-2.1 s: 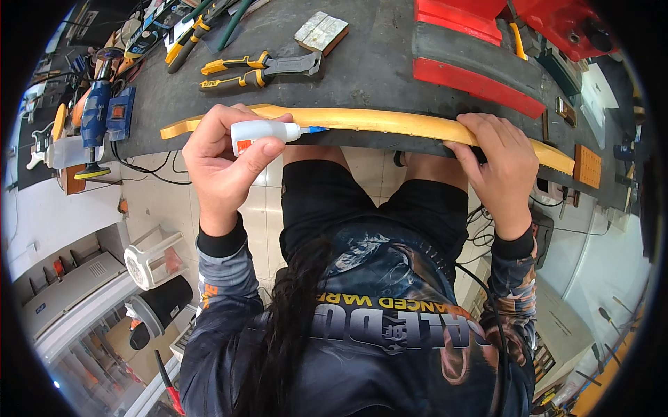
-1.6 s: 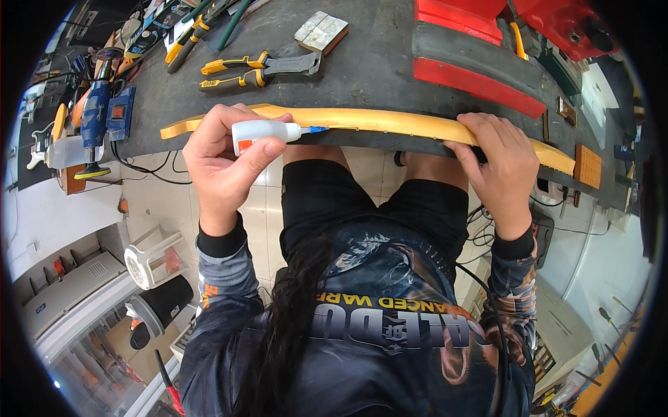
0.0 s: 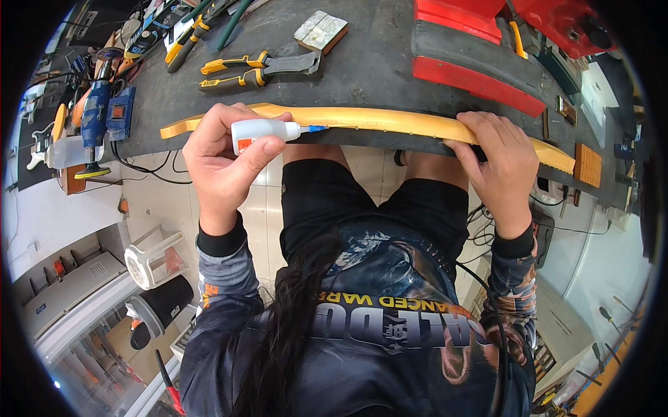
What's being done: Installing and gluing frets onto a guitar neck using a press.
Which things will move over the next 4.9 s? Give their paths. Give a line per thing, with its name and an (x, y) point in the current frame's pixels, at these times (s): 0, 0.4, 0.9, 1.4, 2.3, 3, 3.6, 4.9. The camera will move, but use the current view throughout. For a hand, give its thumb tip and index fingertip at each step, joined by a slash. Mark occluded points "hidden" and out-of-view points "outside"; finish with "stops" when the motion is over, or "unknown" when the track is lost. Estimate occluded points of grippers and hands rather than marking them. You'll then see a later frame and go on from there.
white glue bottle with blue nozzle: (266, 132) (265, 133) (265, 133) (207, 110) (160, 84) stops
yellow maple guitar neck: (376, 120) (375, 120) (376, 120) (376, 120) (395, 116) (478, 76) (478, 59) (480, 58)
left hand: (277, 135)/(261, 130) (275, 136)/(259, 130) (277, 136)/(261, 129) (184, 126)/(199, 105) (147, 94)/(135, 85) (372, 74)/(357, 36) (405, 73)/(376, 28) (421, 78)/(380, 35)
right hand: (452, 141)/(465, 117) (452, 141)/(465, 117) (452, 142)/(466, 118) (451, 141)/(465, 117) (481, 146)/(493, 132) (543, 89)/(552, 121) (537, 65)/(550, 94) unknown

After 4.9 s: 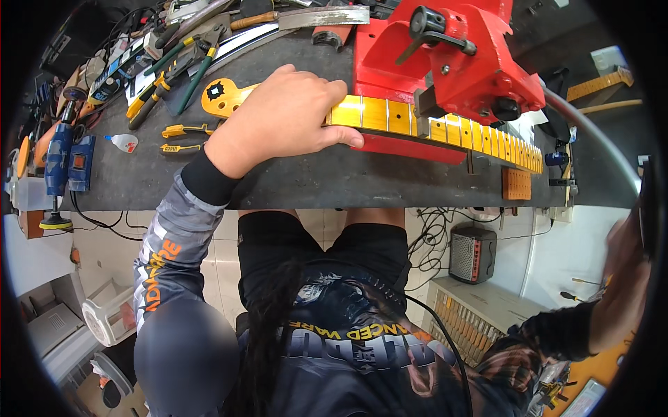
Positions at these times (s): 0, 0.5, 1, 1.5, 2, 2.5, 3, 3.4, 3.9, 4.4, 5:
steel press lever with wooden handle: (624, 172) (531, 211) (506, 201) (500, 201) (478, 181) (473, 174) (469, 164) (469, 162) (471, 160) (470, 162) (469, 152)
black L-shaped locking lever: (423, 40) (423, 40) (423, 40) (423, 40) (423, 40) (423, 40) (433, 32) outside hidden hidden hidden
left hand: (358, 145)/(324, 106) (363, 145)/(331, 107) (361, 146)/(328, 108) (358, 145)/(324, 109) (361, 150)/(326, 114) (396, 33)/(402, 71) (435, 8)/outside (443, 9)/outside (547, 13)/outside (515, 170)/(487, 127) (451, 150)/(428, 135)

